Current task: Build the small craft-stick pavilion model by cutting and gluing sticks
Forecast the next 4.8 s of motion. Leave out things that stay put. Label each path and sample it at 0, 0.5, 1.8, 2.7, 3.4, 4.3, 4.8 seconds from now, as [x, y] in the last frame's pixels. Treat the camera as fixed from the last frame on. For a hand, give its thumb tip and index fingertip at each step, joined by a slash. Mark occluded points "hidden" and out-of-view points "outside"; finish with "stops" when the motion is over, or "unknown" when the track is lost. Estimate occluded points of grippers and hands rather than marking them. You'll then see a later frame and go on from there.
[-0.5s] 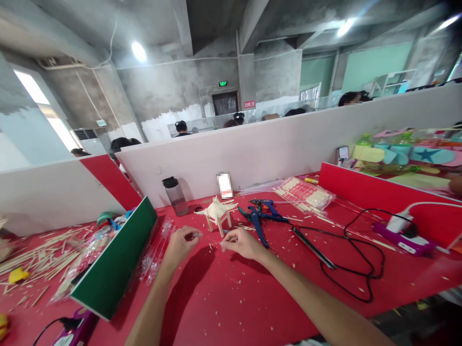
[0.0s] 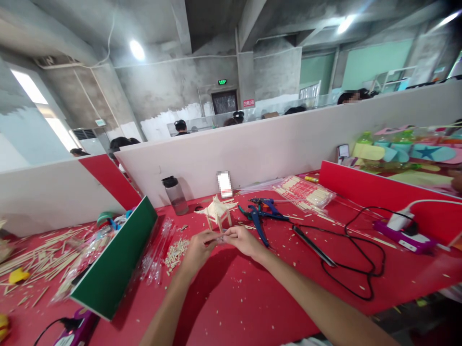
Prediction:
left hand: [219, 240]/[226, 238] [222, 243]/[230, 240] [174, 239]/[177, 237] [177, 228]/[176, 238] [184, 230]/[184, 232] [216, 228]/[215, 225] [213, 225]/[213, 221]
right hand: [220, 238]/[221, 241] [224, 239]/[222, 242] [222, 236]/[223, 245] [232, 236]/[225, 225] [227, 228]/[230, 224] [224, 224]/[229, 221] [224, 213]/[226, 216]

